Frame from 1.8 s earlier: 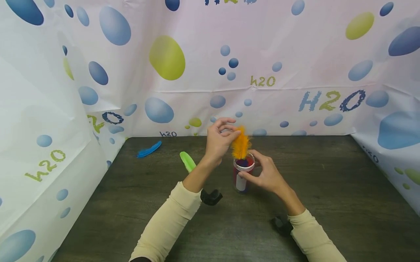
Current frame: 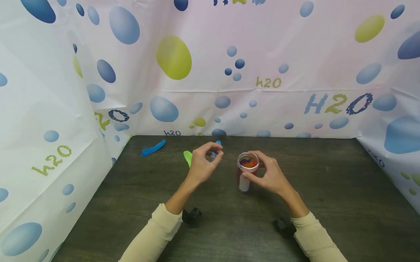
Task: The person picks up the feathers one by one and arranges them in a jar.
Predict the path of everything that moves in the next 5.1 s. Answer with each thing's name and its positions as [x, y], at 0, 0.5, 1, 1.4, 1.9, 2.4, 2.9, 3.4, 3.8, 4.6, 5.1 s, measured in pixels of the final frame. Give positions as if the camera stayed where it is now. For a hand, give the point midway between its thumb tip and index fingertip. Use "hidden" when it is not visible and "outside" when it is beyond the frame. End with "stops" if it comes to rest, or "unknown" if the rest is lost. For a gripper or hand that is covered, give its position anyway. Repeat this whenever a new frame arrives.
green feather: [189, 159] [189, 159] [189, 159] [189, 159] [189, 159] [193, 166] [196, 165] [204, 156] [212, 145] [235, 145] [233, 147]
left hand: [222, 151] [192, 146] [180, 146] [180, 148] [182, 149] [184, 150] [186, 146] [192, 134] [196, 121] [220, 118] [220, 121]

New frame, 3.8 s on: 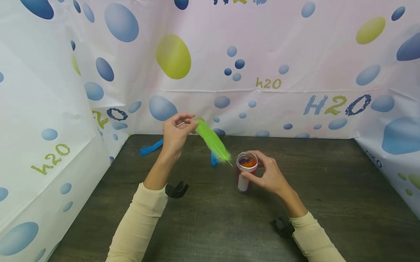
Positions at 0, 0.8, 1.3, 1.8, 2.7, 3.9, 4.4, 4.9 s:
green feather: [213, 141] [236, 141] [234, 144] [243, 153] [246, 158] stops
left hand: [196, 119] [220, 117] [220, 119] [235, 132] [244, 143] [220, 137] [204, 139] [208, 144]

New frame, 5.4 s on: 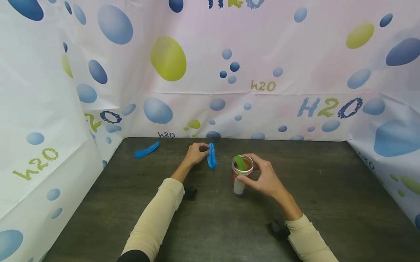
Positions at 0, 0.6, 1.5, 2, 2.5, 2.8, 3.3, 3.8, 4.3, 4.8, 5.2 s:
blue feather: [212, 156] [210, 157] [206, 153] [206, 148] [208, 148] [213, 147] [225, 143] [232, 144] [235, 152] [239, 163] [239, 163]
left hand: [209, 149] [206, 146] [201, 136] [198, 128] [198, 126] [201, 122] [211, 119] [218, 121] [225, 126] [235, 137] [228, 138]

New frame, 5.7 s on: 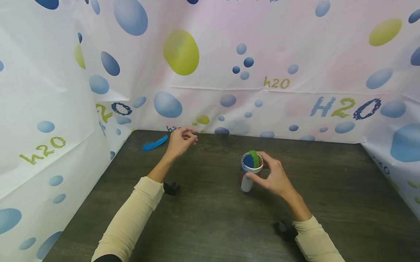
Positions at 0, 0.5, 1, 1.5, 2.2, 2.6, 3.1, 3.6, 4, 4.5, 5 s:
blue feather: [156, 144] [156, 144] [156, 144] [173, 132] [175, 135] [173, 135] [170, 134] [170, 136] [173, 137] [181, 131] [190, 121]
left hand: [195, 134] [171, 137] [164, 136] [162, 136] [164, 137] [163, 138] [158, 131] [155, 131] [159, 132] [164, 129] [173, 124]

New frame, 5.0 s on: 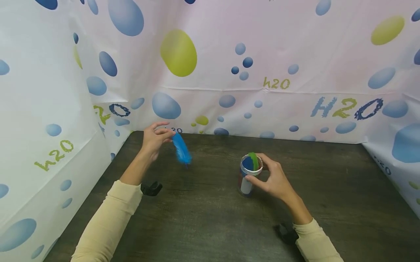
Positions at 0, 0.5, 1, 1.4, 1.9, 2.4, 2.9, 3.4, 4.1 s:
blue feather: [182, 148] [190, 146] [203, 141] [218, 140] [234, 141] [248, 143] [246, 152] [247, 158] [247, 164]
left hand: [171, 127] [180, 121] [191, 114] [207, 112] [223, 113] [235, 117] [235, 126] [243, 136] [240, 138]

